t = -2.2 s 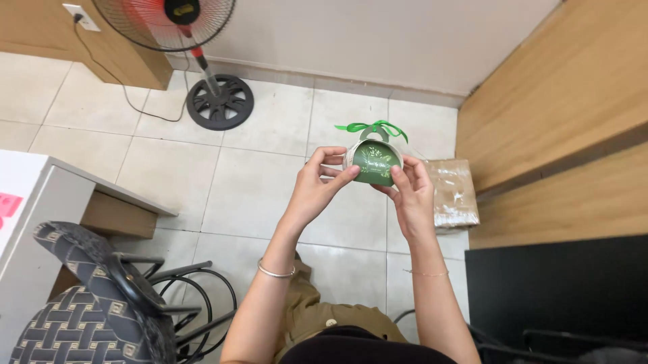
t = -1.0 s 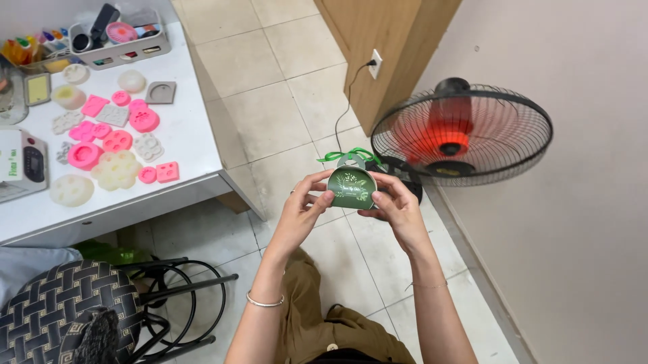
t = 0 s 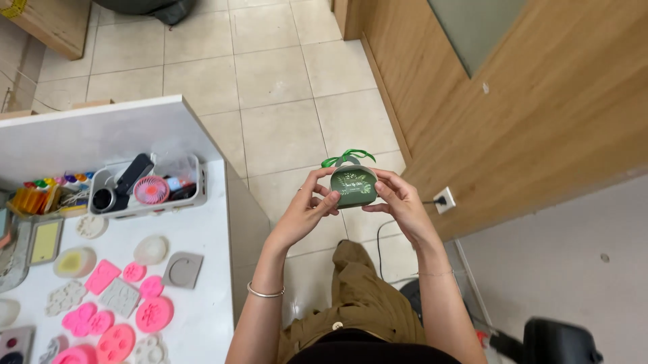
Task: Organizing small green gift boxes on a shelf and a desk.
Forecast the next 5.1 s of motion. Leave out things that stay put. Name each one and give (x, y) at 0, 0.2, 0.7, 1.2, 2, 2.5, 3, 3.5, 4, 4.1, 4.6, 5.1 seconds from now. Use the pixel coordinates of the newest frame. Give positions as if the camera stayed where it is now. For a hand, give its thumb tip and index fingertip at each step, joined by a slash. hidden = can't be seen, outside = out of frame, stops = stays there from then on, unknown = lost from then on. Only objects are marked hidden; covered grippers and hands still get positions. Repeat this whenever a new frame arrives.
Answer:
green leaf-print gift box with ribbon: (353, 184) (360, 106) (330, 15) outside outside outside outside outside outside outside outside outside
left hand: (338, 192)/(335, 169) (348, 112)/(343, 99) (318, 18)/(318, 14) outside outside outside outside outside outside outside outside outside
right hand: (378, 182)/(366, 172) (383, 102)/(370, 98) (348, 12)/(340, 14) outside outside outside outside outside outside outside outside outside

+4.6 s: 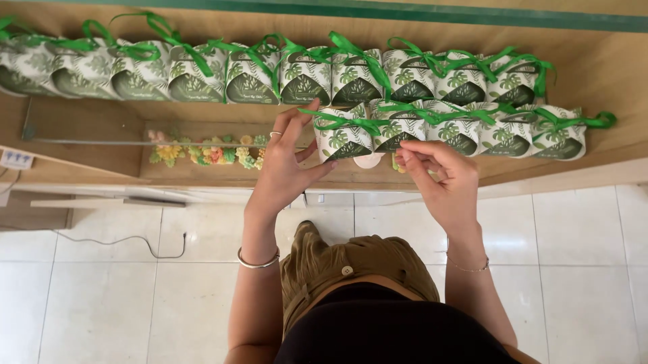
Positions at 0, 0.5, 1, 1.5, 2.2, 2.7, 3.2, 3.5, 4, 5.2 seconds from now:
left hand: (335, 165)/(320, 102) (338, 152)/(326, 108) (351, 162)/(315, 99) (457, 206)/(445, 177) outside outside outside outside outside outside
right hand: (407, 156)/(405, 144) (400, 155)/(397, 142) (397, 163)/(394, 148) (508, 241)/(507, 225) outside outside outside outside outside outside

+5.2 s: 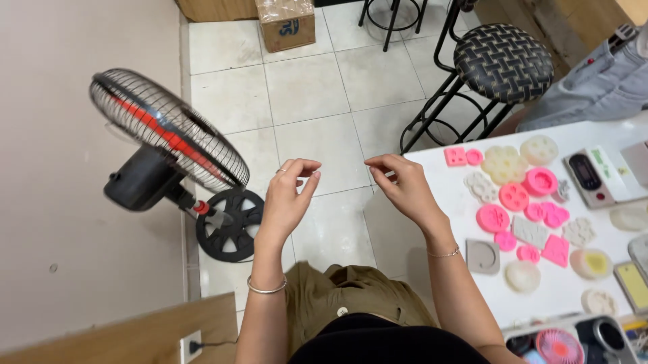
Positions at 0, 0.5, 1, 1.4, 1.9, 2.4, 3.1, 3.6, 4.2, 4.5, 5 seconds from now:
left hand: (317, 173)/(318, 166) (323, 18)/(324, 17) outside outside outside outside outside outside outside outside outside
right hand: (372, 169)/(367, 163) (370, 29)/(367, 23) outside outside outside outside outside outside outside outside outside

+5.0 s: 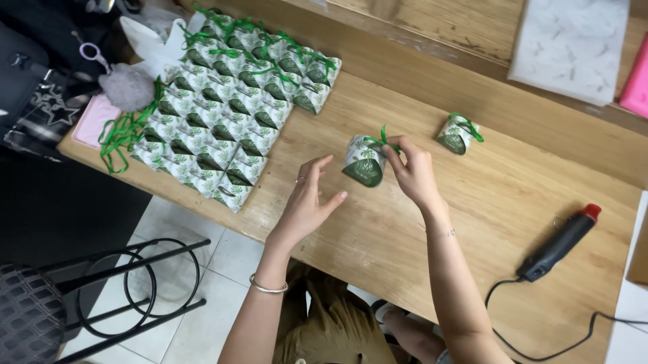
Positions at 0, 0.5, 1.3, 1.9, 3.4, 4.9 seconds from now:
green leaf-print gift box with ribbon: (366, 161) (305, 213) outside outside outside outside
left hand: (346, 195)/(331, 156) (299, 228)/(283, 194) outside outside outside outside
right hand: (386, 149)/(386, 143) (310, 191)/(309, 183) outside outside outside outside

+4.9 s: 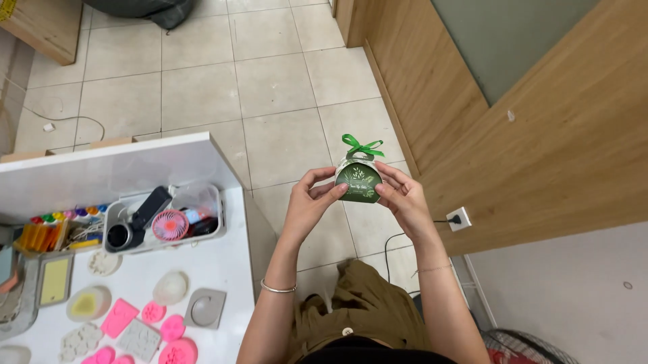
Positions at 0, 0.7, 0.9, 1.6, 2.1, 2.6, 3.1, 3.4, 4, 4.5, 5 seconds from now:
green leaf-print gift box with ribbon: (358, 179) outside outside outside outside outside outside outside outside outside outside
left hand: (343, 186)/(335, 171) (333, 5)/(325, 3) outside outside outside outside outside outside outside outside outside
right hand: (379, 184)/(375, 164) (358, 5)/outside outside outside outside outside outside outside outside outside outside

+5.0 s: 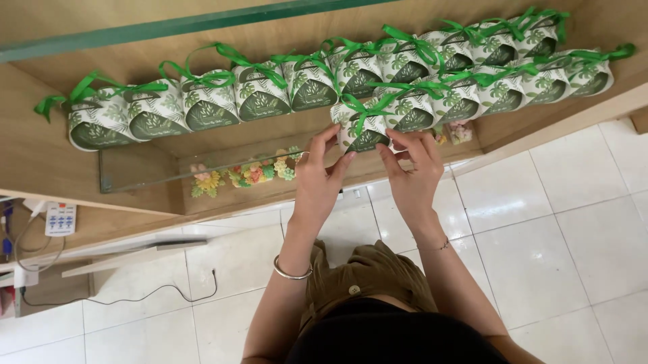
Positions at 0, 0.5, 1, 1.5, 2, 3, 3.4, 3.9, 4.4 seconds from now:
green leaf-print gift box with ribbon: (361, 127) (357, 115) (357, 114) (357, 114) hidden hidden hidden hidden hidden
left hand: (353, 153)/(337, 126) (346, 141)/(330, 114) (357, 170)/(353, 164) (549, 206)/(554, 201) outside outside outside outside outside
right hand: (379, 147)/(388, 131) (376, 133)/(398, 128) (414, 158)/(423, 157) (574, 224)/(580, 221) outside outside outside outside outside

